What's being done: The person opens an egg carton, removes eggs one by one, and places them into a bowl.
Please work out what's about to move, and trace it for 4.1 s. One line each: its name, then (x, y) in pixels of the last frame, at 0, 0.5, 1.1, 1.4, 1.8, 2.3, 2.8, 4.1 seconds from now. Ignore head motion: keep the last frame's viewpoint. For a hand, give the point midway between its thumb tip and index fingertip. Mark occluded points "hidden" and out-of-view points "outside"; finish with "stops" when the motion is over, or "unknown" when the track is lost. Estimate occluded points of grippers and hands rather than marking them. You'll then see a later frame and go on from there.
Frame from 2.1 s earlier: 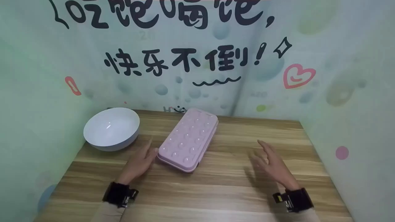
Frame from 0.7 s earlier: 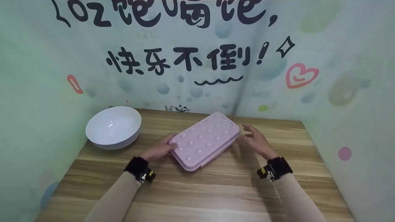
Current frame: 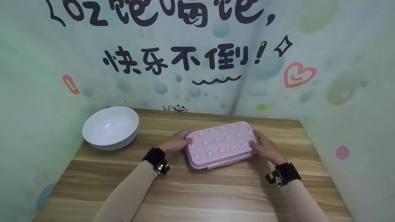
pink plastic egg carton: (221, 145) (223, 146) (225, 147) (229, 146) (235, 144) (242, 146) (244, 146) (247, 147)
left hand: (193, 130) (189, 132) (193, 132) (197, 129) (202, 126) (209, 128) (211, 129) (92, 120)
right hand: (251, 131) (254, 135) (257, 138) (261, 139) (267, 140) (275, 142) (276, 142) (228, 139)

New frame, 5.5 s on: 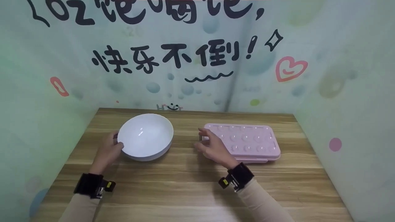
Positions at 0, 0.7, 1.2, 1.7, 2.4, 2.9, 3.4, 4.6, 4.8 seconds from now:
white bowl: (146, 137) (165, 139) (168, 139) stops
left hand: (119, 132) (139, 130) (143, 130) (146, 128) (206, 141) (223, 148) (226, 143) stops
right hand: (196, 132) (187, 136) (190, 137) (194, 141) (243, 150) (250, 148) (250, 145) stops

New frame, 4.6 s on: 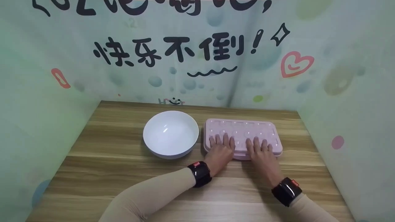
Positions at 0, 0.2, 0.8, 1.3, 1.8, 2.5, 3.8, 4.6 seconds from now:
pink plastic egg carton: (243, 139) (243, 139) (243, 139) (242, 139) (243, 137) (243, 135) (241, 127) (242, 123)
left hand: (229, 137) (229, 136) (228, 142) (227, 143) (209, 139) (212, 136) stops
right hand: (252, 141) (252, 141) (251, 143) (248, 141) (255, 135) (266, 117) (272, 90) (268, 95)

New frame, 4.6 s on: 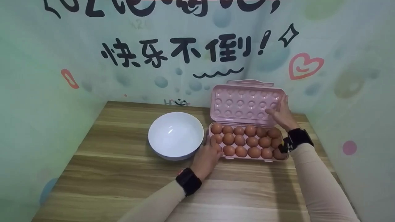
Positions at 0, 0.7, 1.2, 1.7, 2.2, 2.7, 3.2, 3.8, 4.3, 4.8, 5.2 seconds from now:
brown egg: (218, 149) (218, 149) (218, 149) (218, 149) (218, 149) (218, 149) (218, 149) (215, 145) (215, 145) (215, 135) (211, 135)
left hand: (217, 139) (217, 140) (217, 139) (218, 139) (217, 138) (209, 135) (189, 132) (186, 130) (187, 130) (196, 126) (211, 132)
right hand: (275, 97) (273, 101) (273, 102) (273, 109) (254, 128) (236, 140) (215, 139) (213, 142) (214, 141) (217, 130) (213, 128)

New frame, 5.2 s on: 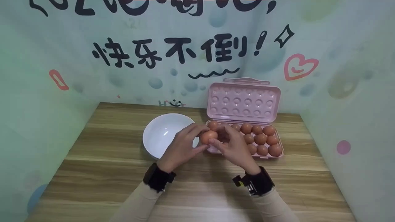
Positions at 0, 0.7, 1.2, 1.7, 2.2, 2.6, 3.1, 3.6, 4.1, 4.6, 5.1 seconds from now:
brown egg: (209, 138) (188, 130) (173, 131) (166, 139) (165, 143) (165, 144) (175, 140) stops
left hand: (208, 133) (188, 126) (174, 128) (165, 137) (162, 139) (163, 141) (178, 129) (205, 135) (215, 140) (211, 140) (210, 135)
right hand: (210, 130) (214, 129) (222, 131) (221, 132) (222, 134) (223, 134) (229, 139) (223, 142) (222, 142) (222, 143) (222, 139)

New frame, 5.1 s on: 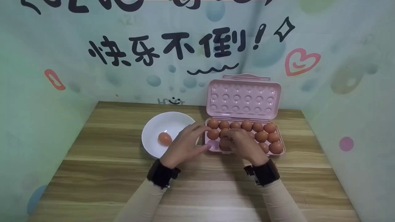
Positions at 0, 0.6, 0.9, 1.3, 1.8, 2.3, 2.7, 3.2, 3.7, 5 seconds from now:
brown egg: (225, 143) (215, 132) (213, 134) (210, 133) (195, 130) (177, 132) (168, 139) (164, 144) stops
left hand: (210, 133) (211, 128) (212, 130) (209, 130) (195, 127) (177, 128) (167, 135) (165, 138) (165, 140) (206, 136)
right hand: (222, 136) (217, 124) (215, 126) (219, 126) (231, 129) (232, 129) (232, 132) (231, 132) (232, 133) (237, 141)

